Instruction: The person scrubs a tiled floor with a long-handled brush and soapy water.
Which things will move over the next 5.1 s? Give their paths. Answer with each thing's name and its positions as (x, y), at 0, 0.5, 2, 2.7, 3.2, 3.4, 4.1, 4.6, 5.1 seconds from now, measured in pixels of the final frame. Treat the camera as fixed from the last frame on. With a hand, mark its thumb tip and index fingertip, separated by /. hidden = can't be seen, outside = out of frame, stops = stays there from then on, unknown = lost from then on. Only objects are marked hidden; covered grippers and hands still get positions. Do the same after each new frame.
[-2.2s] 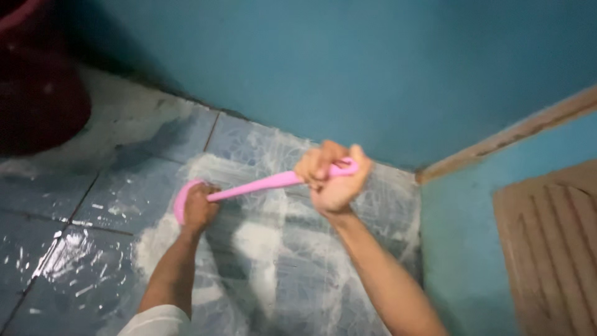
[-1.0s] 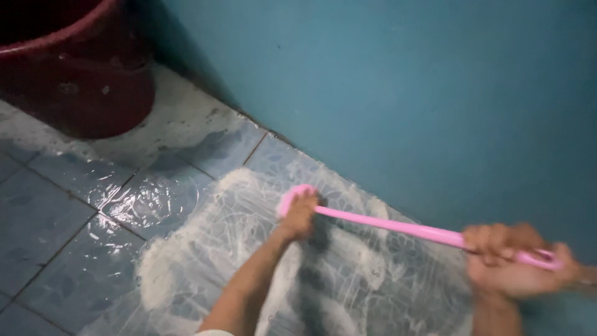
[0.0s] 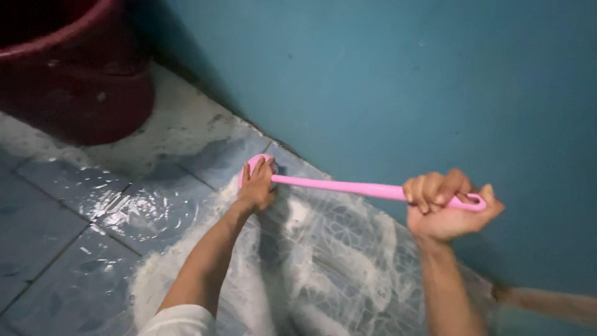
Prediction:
pink long-handled scrub brush: (362, 189) (375, 183) (352, 151) (310, 127) (365, 130) (323, 114) (312, 120) (420, 203) (368, 158)
left hand: (277, 194)/(275, 164) (289, 187)/(288, 160) (267, 154)/(269, 130) (233, 122)/(239, 111) (262, 149)/(269, 133) (241, 131)/(248, 117) (237, 129)/(244, 116) (309, 194)/(319, 172) (259, 187)/(264, 163)
right hand: (502, 193)/(450, 213) (519, 200)/(468, 212) (481, 151)/(438, 169) (426, 125)/(383, 137) (487, 108)/(433, 128) (434, 79)/(388, 105) (420, 92)/(372, 115) (563, 214)/(504, 221) (497, 127)/(441, 156)

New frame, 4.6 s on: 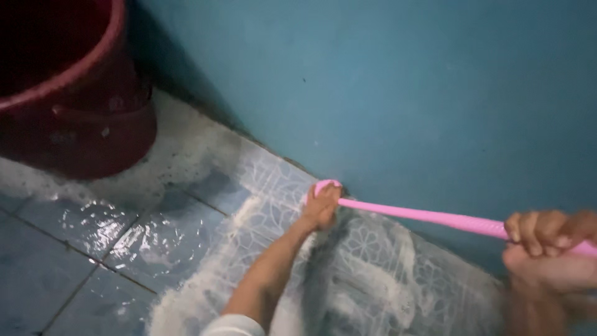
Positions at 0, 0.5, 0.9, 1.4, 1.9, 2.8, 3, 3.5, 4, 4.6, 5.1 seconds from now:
pink long-handled scrub brush: (452, 220) (395, 179) (389, 189) (388, 191) (398, 202) (468, 243) (440, 212) (459, 242) (465, 249) (471, 246) (424, 222)
left hand: (329, 210)/(338, 186) (278, 208)/(281, 183) (281, 201)/(285, 177) (278, 198)/(281, 172) (285, 194)/(291, 174) (321, 248)/(329, 221) (316, 207)/(325, 182) (323, 222)/(333, 199) (321, 239)/(328, 214) (322, 247)/(327, 220) (295, 230)/(295, 206)
right hand: outside/(557, 248) (548, 151)/(484, 184) (536, 177)/(474, 205) (547, 192)/(480, 217) (559, 213)/(497, 232) outside/(585, 257) outside/(544, 246) outside/(573, 279) outside/(588, 281) outside/(587, 264) (576, 211)/(530, 245)

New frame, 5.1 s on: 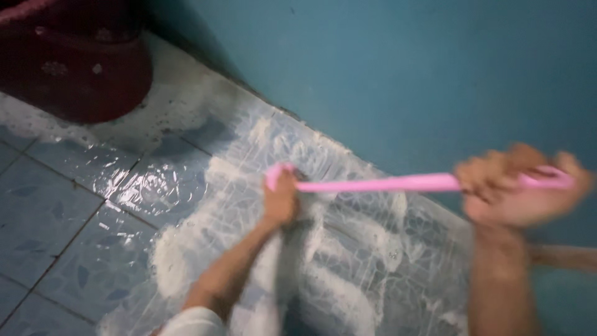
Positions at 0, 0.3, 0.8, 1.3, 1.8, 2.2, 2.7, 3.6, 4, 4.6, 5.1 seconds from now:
pink long-handled scrub brush: (418, 182) (431, 192) (471, 205) (423, 164) (428, 149) (306, 89) (377, 86) (336, 96) (298, 79) (309, 93) (343, 110)
left hand: (292, 197)/(293, 173) (303, 195)/(303, 175) (333, 193)/(337, 175) (308, 163)/(310, 150) (304, 152)/(309, 131) (226, 98)/(231, 86) (266, 131)/(272, 115) (247, 126)/(253, 109) (222, 104)/(224, 96) (229, 117)/(232, 96) (250, 150)/(253, 131)
right hand: (567, 160)/(518, 195) (592, 190)/(539, 210) outside/(581, 230) (574, 154)/(530, 175) (589, 155)/(521, 167) (428, 67)/(381, 83) (503, 41)/(435, 63) (458, 55)/(405, 79) (402, 15)/(360, 47) (433, 61)/(387, 91) (463, 52)/(417, 89)

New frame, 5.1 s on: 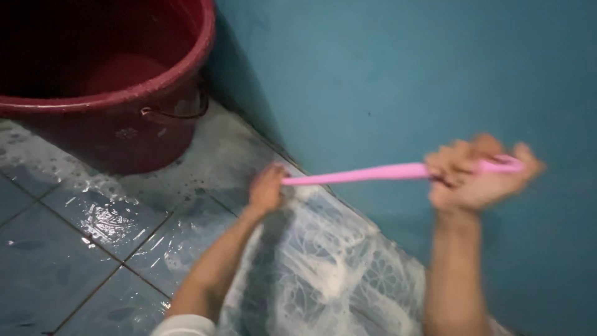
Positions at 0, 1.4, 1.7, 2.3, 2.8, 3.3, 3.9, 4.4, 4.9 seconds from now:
pink long-handled scrub brush: (390, 172) (341, 183) (376, 210) (339, 203) (437, 216) (402, 215) (386, 206) (361, 192) (354, 172)
left hand: (280, 191)/(285, 172) (245, 197)/(249, 179) (264, 218)/(267, 201) (237, 212)/(240, 191) (308, 203)/(317, 182) (289, 198)/(298, 176) (276, 193)/(284, 174) (255, 183)/(262, 162) (248, 169)/(258, 150)
right hand: (534, 150)/(483, 174) (478, 173)/(425, 198) (515, 185)/(466, 218) (471, 186)/(429, 215) outside/(525, 257) (555, 244)/(489, 256) (523, 220)/(465, 233) (497, 203)/(445, 217) (490, 180)/(438, 197)

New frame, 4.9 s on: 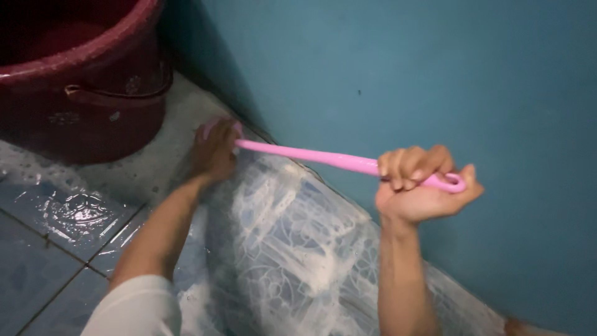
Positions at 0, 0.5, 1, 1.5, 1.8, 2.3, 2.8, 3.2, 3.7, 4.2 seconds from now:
pink long-handled scrub brush: (334, 160) (334, 151) (423, 207) (326, 206) (360, 205) (252, 211) (275, 224) (348, 216) (303, 239) (248, 218)
left hand: (225, 158)/(234, 138) (225, 141)/(235, 126) (293, 182)/(300, 162) (211, 205)/(215, 188) (237, 221)/(236, 201) (162, 236)/(151, 214) (174, 262)/(163, 242) (232, 255)/(228, 236) (192, 280)/(187, 261) (149, 256)/(139, 237)
right hand: (477, 166)/(421, 186) (467, 154)/(416, 173) (574, 217)/(515, 236) (467, 202)/(413, 226) (504, 181)/(452, 222) (390, 164)/(350, 205) (414, 178)/(372, 220) (479, 153)/(456, 213) (433, 185)/(396, 245) (353, 166)/(324, 219)

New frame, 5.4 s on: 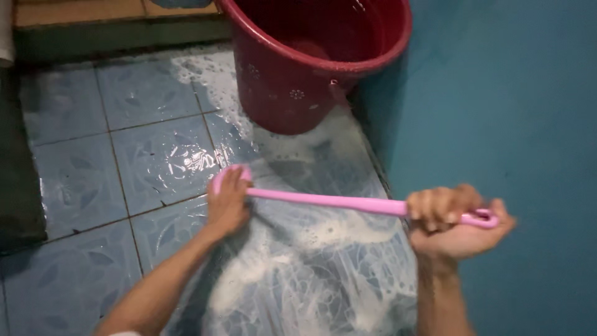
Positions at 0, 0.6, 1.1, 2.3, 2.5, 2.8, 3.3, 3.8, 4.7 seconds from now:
pink long-handled scrub brush: (355, 203) (381, 204) (413, 217) (404, 218) (469, 271) (421, 234) (430, 266) (404, 267) (455, 263)
left hand: (249, 202)/(253, 175) (265, 204)/(270, 177) (293, 196)/(299, 173) (297, 183)/(305, 169) (337, 212)/(342, 210) (303, 193)/(308, 176) (296, 226)/(304, 212) (276, 248)/(284, 231) (326, 225)/(333, 211)
right hand: (516, 208)/(466, 227) (536, 211)/(478, 229) (576, 244)/(506, 257) (562, 266)/(503, 273) outside (590, 289)/(527, 290) outside/(535, 317) (585, 302)/(520, 320) (594, 310)/(572, 323)

